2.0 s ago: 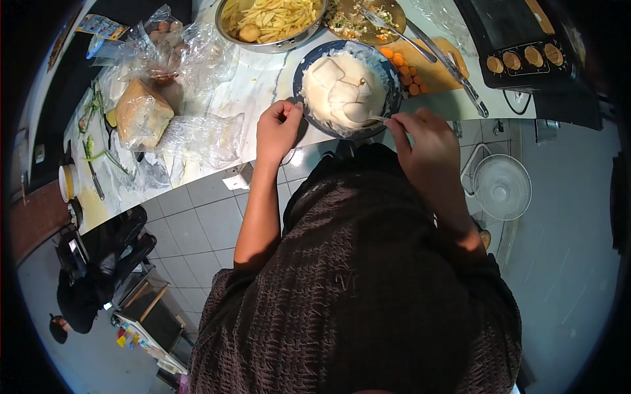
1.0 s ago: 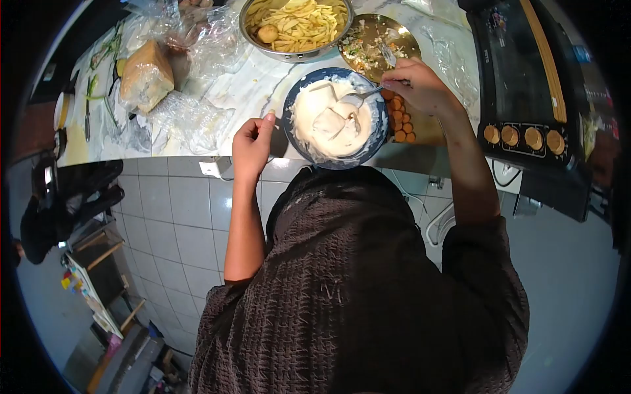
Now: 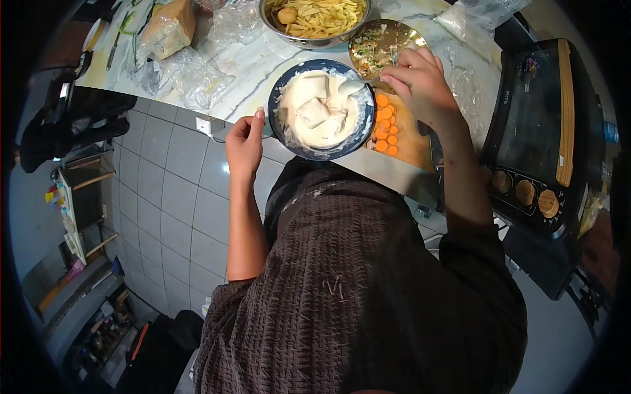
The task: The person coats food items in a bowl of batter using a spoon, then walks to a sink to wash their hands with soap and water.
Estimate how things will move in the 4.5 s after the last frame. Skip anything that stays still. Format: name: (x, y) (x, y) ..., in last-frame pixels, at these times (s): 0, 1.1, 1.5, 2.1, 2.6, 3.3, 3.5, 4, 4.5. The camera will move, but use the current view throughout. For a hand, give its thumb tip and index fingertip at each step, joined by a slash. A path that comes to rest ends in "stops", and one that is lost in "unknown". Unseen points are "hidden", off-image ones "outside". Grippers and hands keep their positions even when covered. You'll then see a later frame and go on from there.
metal spoon: (364, 84) (356, 105) (331, 105) (364, 88) (360, 107) (342, 86) (337, 67) (338, 69) (316, 74)
left hand: (261, 109)/(265, 123) (267, 84)/(266, 98) (265, 88)/(264, 102) (262, 102)/(263, 116) (255, 97)/(256, 111) (245, 95)/(249, 109) (246, 99)/(248, 114) (237, 105)/(241, 118) (236, 104)/(240, 117)
right hand: (387, 82)/(385, 75) (383, 99)/(386, 96) (354, 110)/(353, 108) (382, 87)/(383, 84) (382, 104)/(385, 102) (358, 88)/(357, 85) (359, 65)/(358, 62) (349, 65)/(346, 57) (319, 59)/(318, 57)

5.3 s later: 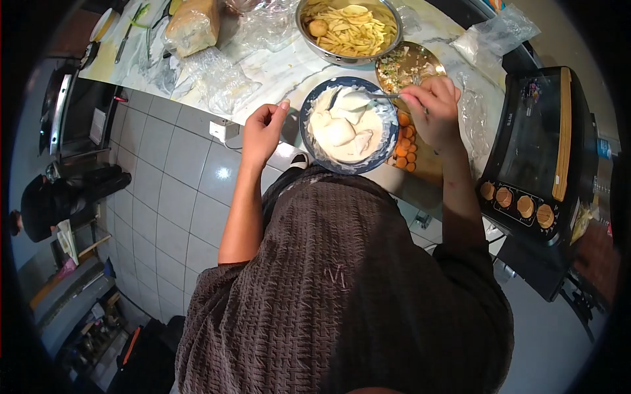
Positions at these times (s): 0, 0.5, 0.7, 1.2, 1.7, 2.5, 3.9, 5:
blue bowl of battered food: (348, 125) (348, 125) (348, 125) (348, 125) (350, 125) (371, 131) (434, 19) (428, 15)
metal spoon: (376, 97) (378, 105) (375, 102) (389, 111) (393, 129) (418, 139) (457, 25) (454, 22)
left hand: (286, 101)/(285, 115) (299, 95)/(295, 109) (302, 99)/(297, 112) (304, 112)/(299, 116) (309, 96)/(310, 99) (325, 82)/(336, 95) (328, 92)/(326, 91) (327, 105)/(322, 100)
right hand: (406, 93)/(408, 89) (401, 109)/(403, 106) (397, 108)/(399, 104) (409, 113)/(412, 107) (389, 168)/(395, 161) (396, 177)/(407, 157) (455, 36)/(450, 30) (446, 37)/(443, 43)

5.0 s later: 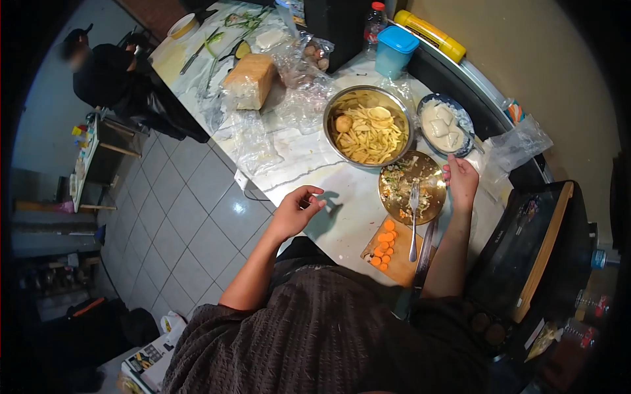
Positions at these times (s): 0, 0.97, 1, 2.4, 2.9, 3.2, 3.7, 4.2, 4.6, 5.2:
left hand: (323, 200)/(322, 193) (247, 205)/(247, 198) (243, 207)/(243, 202) (335, 230)/(334, 224) (332, 152)/(334, 148) (341, 137)/(339, 137) (354, 124)/(352, 126) (328, 110)/(341, 116) (338, 120)/(339, 117) (352, 127)/(352, 127)
right hand: (452, 153)/(449, 158) (360, 196)/(361, 183) (353, 197)/(355, 184) (440, 254)/(440, 243) (445, 186)/(453, 182) (440, 177)/(447, 173) (452, 159)/(457, 162) (448, 146)/(449, 148) (458, 150)/(464, 160) (460, 164)/(456, 160)

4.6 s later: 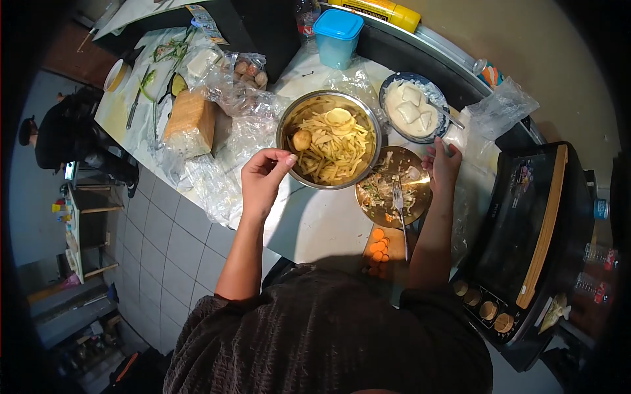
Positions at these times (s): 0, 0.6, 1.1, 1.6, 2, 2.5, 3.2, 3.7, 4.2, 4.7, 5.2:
left hand: (290, 154)/(291, 149) (307, 160)/(308, 157) (346, 213)/(351, 202) (342, 325)/(345, 323) outside outside (123, 362)/(124, 360) (99, 334)/(100, 334) (91, 331)/(93, 331) (86, 324)/(87, 323) (77, 313)/(78, 312)
right hand: (435, 135)/(444, 141) (440, 156)/(435, 149) (418, 238)/(427, 223) (353, 365)/(367, 363) outside (164, 387)/(166, 386) (115, 343)/(115, 341) (90, 316)/(91, 314) (83, 312)/(83, 310) (77, 304)/(78, 304) (70, 297)/(71, 295)

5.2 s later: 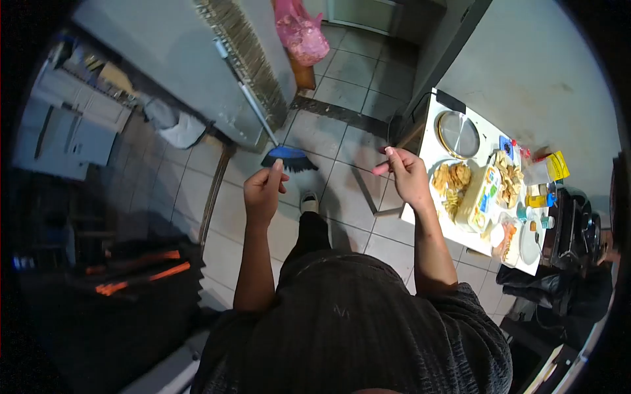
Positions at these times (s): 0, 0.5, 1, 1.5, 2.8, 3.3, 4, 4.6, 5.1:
left hand: (282, 166)/(287, 172) (351, 31)/(350, 36) outside outside outside outside outside stops
right hand: (390, 148)/(383, 143) (416, 60)/(415, 57) outside outside outside outside outside outside outside

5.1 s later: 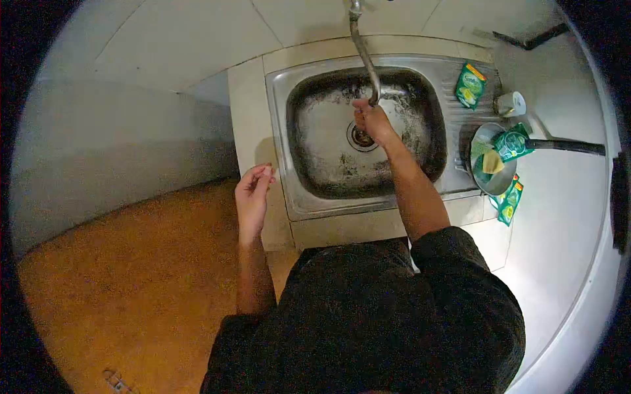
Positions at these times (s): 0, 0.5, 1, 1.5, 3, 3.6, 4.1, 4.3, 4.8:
dark green dish soap pouch: (513, 143) (513, 143) (514, 145) (517, 169) (414, 163) (420, 168) (431, 175) (429, 176) (435, 174)
left hand: (268, 167)/(269, 163) (385, 109)/(380, 110) (392, 102)/(387, 105) (385, 104)/(379, 108) (363, 130)/(377, 138) (381, 121)/(395, 129) (388, 120)/(406, 130) (389, 121)/(407, 130) (392, 122)/(410, 132)
right hand: (361, 99)/(355, 108) (439, 160)/(439, 144) (517, 160)/(525, 162) (526, 176)/(528, 172) (415, 161)/(414, 163) (424, 160)/(416, 161) (430, 160)/(426, 155) (423, 158)/(420, 160) (430, 156)/(425, 159)

